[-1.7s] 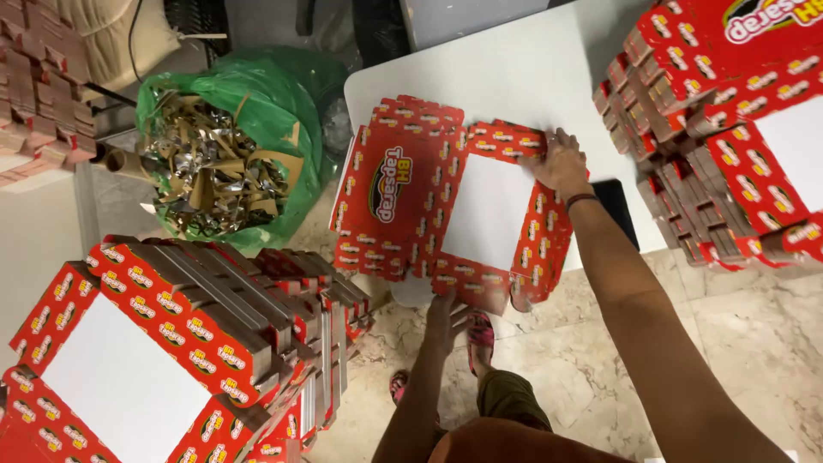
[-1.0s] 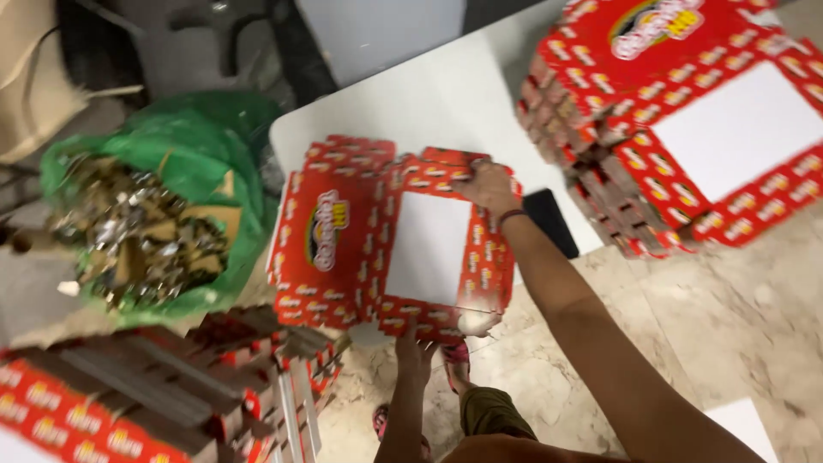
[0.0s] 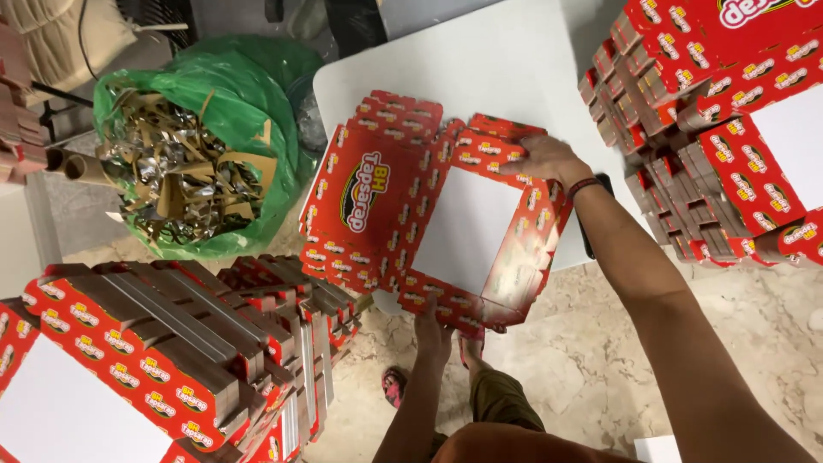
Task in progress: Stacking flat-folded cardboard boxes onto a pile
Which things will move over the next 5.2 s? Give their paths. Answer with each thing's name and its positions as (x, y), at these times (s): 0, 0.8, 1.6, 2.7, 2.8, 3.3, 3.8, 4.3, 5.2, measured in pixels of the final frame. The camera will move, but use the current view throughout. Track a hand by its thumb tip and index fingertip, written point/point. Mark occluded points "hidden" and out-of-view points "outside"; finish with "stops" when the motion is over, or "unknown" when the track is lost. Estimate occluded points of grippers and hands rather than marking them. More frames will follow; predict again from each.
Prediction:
thick stack of flat red cardboard boxes: (431, 212) (426, 221) (426, 225) (458, 246) (457, 251) (500, 259) (484, 259) (482, 268) (493, 283)
left hand: (432, 291)/(434, 290) (421, 310)/(422, 313) (434, 311)/(424, 305) (385, 287)/(376, 237) (391, 295)/(382, 242) (487, 350)/(442, 313) (363, 393)/(356, 372) (343, 334)/(304, 305) (337, 352)/(283, 303)
right hand: (489, 168)/(518, 149) (496, 197)/(525, 177) (497, 189)/(537, 166) (526, 260)/(556, 225) (592, 206)/(671, 141) (595, 163)/(587, 94) (618, 194)/(611, 164) (631, 234)/(646, 210) (635, 233)/(644, 196)

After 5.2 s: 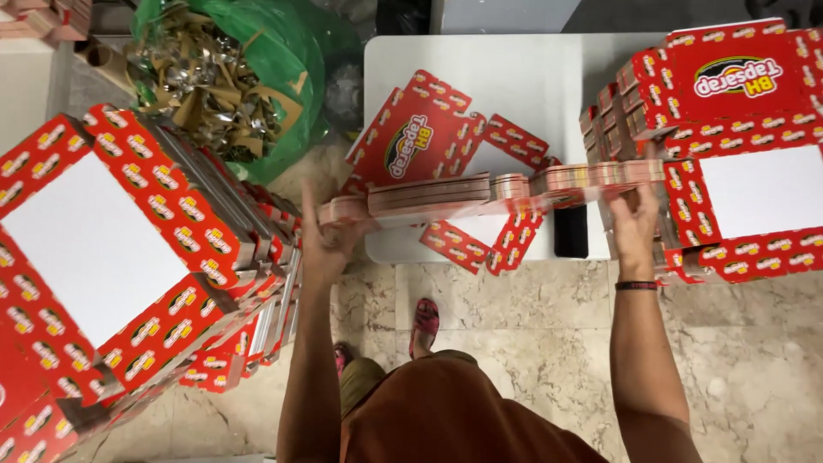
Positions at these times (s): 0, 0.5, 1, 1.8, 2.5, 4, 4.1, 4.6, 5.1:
thick stack of flat red cardboard boxes: (495, 195) (497, 174) (453, 336) (389, 433) (362, 398) outside outside outside outside
left hand: (359, 219)/(319, 177) (374, 226)/(369, 206) (355, 329)/(342, 325) (313, 433)/(308, 424) (294, 391)/(302, 383) (262, 452)/(266, 426) outside/(264, 439) outside outside
right hand: (604, 185)/(616, 157) (588, 189)/(600, 186) (527, 359)/(541, 359) (446, 414)/(459, 405) (362, 347)/(373, 322) (273, 423)/(284, 415) (264, 447)/(282, 432) outside outside

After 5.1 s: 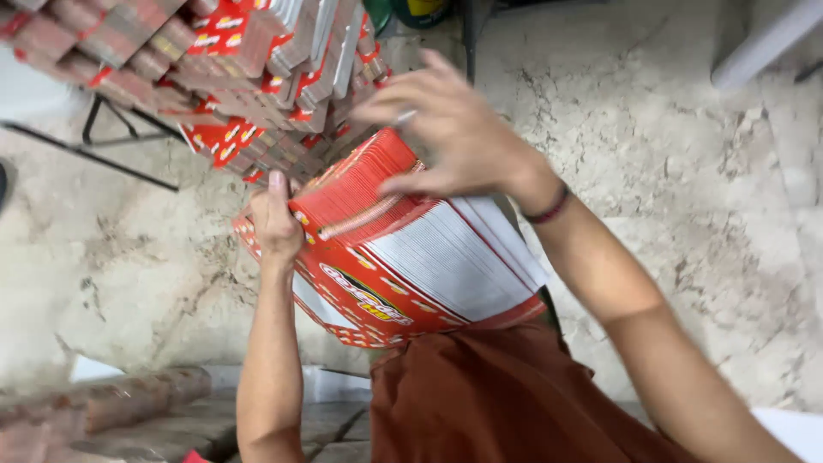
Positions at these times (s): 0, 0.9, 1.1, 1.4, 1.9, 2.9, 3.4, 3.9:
thick stack of flat red cardboard boxes: (392, 251) (377, 283) (371, 276) (370, 264) (375, 263) (370, 265) (366, 267) (363, 269)
left hand: (285, 191)/(290, 185) (202, 234)/(246, 259) (200, 233)/(245, 258) (206, 228)/(248, 251) (202, 229)/(244, 251) (206, 230)/(248, 251) stops
right hand: (379, 191)/(368, 118) (445, 267)/(443, 264) (442, 249)/(418, 210) (436, 263)/(400, 219) (428, 258)/(402, 218) (419, 271)/(387, 224) (420, 239)/(391, 210) (408, 288)/(373, 236)

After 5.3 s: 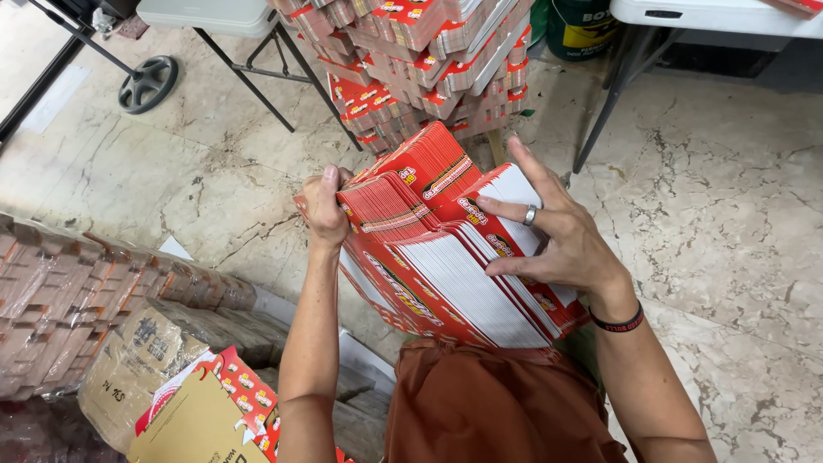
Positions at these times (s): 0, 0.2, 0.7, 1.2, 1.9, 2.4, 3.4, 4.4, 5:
thick stack of flat red cardboard boxes: (447, 247) (447, 248) (440, 243) (437, 240) (432, 244) (435, 243) (425, 247) (431, 245) (431, 244)
left hand: (333, 168)/(348, 198) (331, 168)/(349, 198) (338, 166)/(350, 197) (335, 167)/(348, 200) (339, 168)/(350, 203) (340, 169)/(350, 202) (342, 170)/(351, 206) (350, 168)/(357, 205) (357, 164)/(354, 201)
right hand: (486, 268)/(480, 202) (491, 242)/(485, 198) (477, 278)/(473, 204) (482, 265)/(472, 207) (470, 282)/(463, 215) (479, 271)/(467, 214) (463, 285)/(455, 222) (483, 259)/(472, 216) (492, 238)/(468, 226)

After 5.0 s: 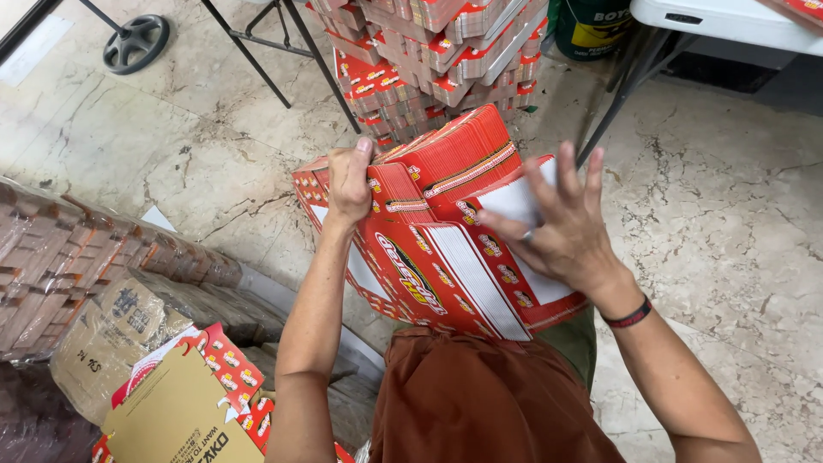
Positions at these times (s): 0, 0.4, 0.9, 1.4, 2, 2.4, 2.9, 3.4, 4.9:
thick stack of flat red cardboard boxes: (440, 229) (442, 226) (443, 227) (443, 224) (446, 224) (443, 227) (439, 226) (442, 226) (485, 243)
left hand: (368, 140)/(362, 179) (372, 138)/(383, 176) (376, 136)/(383, 178) (375, 139)/(383, 179) (377, 139)/(388, 177) (375, 141)/(390, 174) (380, 138)/(386, 179) (381, 138)/(387, 179) (588, 181)/(564, 194)
right hand: (502, 227)/(482, 213) (498, 228)/(499, 250) (504, 245)/(503, 253) (483, 281)/(502, 248) (484, 273)/(500, 250) (494, 244)/(484, 231) (476, 276)/(476, 225) (482, 271)/(480, 228) (584, 269)/(619, 216)

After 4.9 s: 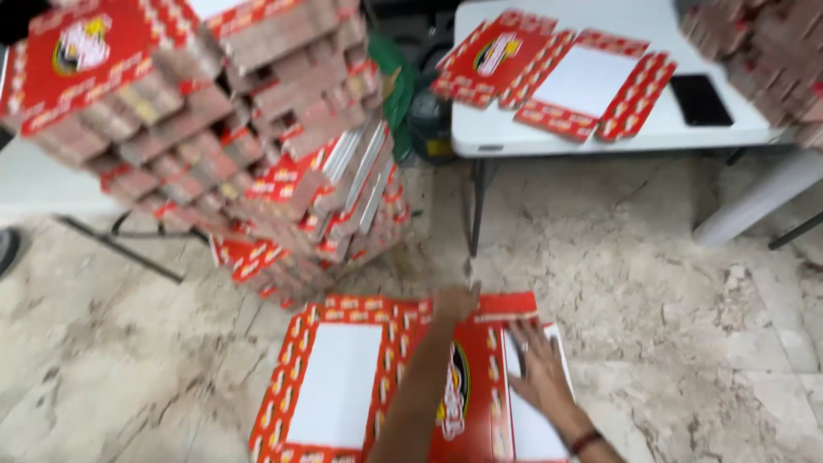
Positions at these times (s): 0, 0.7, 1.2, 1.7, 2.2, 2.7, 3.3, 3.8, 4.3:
thick stack of flat red cardboard boxes: (411, 383) (411, 359) (404, 366) (409, 400) (425, 357) (425, 357) (424, 364) (417, 368) (432, 354)
thin bunch of flat red cardboard boxes: hidden hidden (382, 363) (451, 265) (479, 218) (559, 62) (548, 72) (542, 75) (542, 75)
left hand: (477, 287)/(464, 301) (476, 283)/(477, 282) (443, 291)/(433, 295) (329, 147)/(333, 143) (352, 199)/(353, 190) (428, 257)/(419, 224) (309, 389)/(310, 359) (309, 350)/(316, 377) (323, 370)/(320, 361)
right hand: (506, 375)/(510, 320) (513, 372)/(486, 354) (527, 381)/(526, 377) (534, 369)/(514, 356) (569, 344)/(583, 336) (653, 136)/(658, 124) (648, 109)/(644, 97) (534, 288)/(540, 303) (543, 325)/(545, 315)

